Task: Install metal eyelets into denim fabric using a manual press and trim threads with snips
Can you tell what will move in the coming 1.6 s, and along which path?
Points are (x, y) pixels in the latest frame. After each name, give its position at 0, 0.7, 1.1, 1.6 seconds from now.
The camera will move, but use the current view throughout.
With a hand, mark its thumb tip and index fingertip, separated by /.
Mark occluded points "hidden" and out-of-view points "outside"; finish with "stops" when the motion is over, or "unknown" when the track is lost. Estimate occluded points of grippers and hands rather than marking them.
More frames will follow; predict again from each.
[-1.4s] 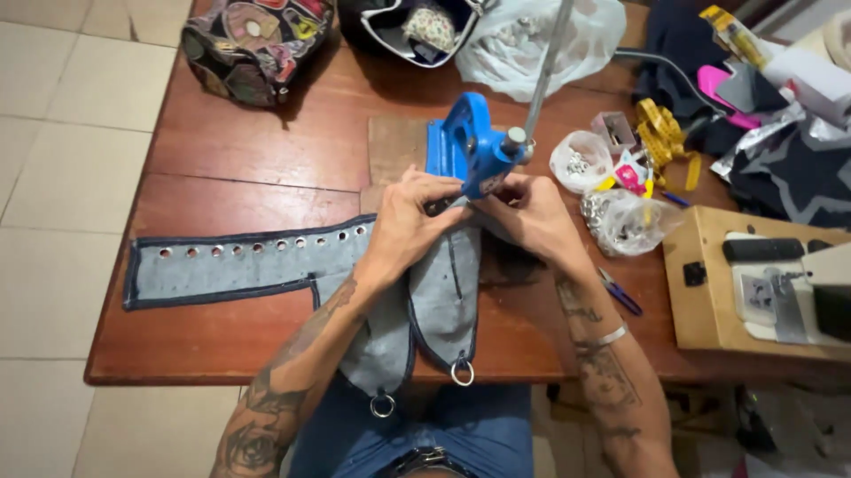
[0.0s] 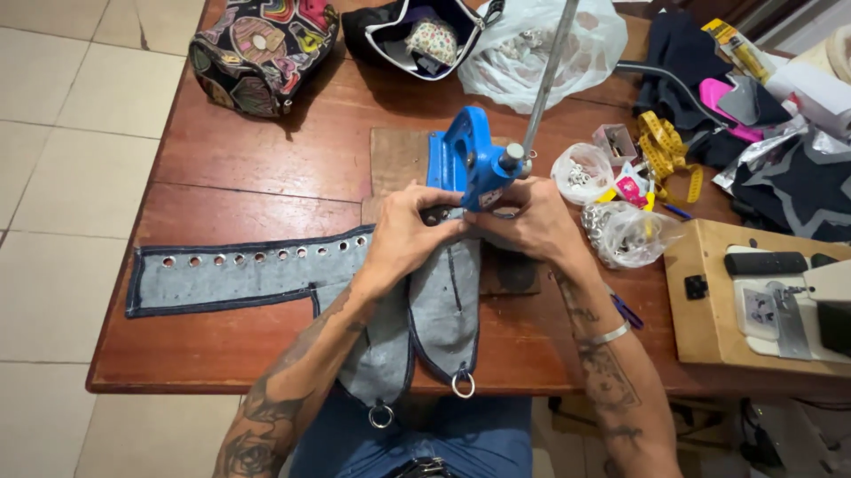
left hand: (468, 226)/(465, 198) (464, 227)/(463, 201) (461, 230)/(461, 196) outside

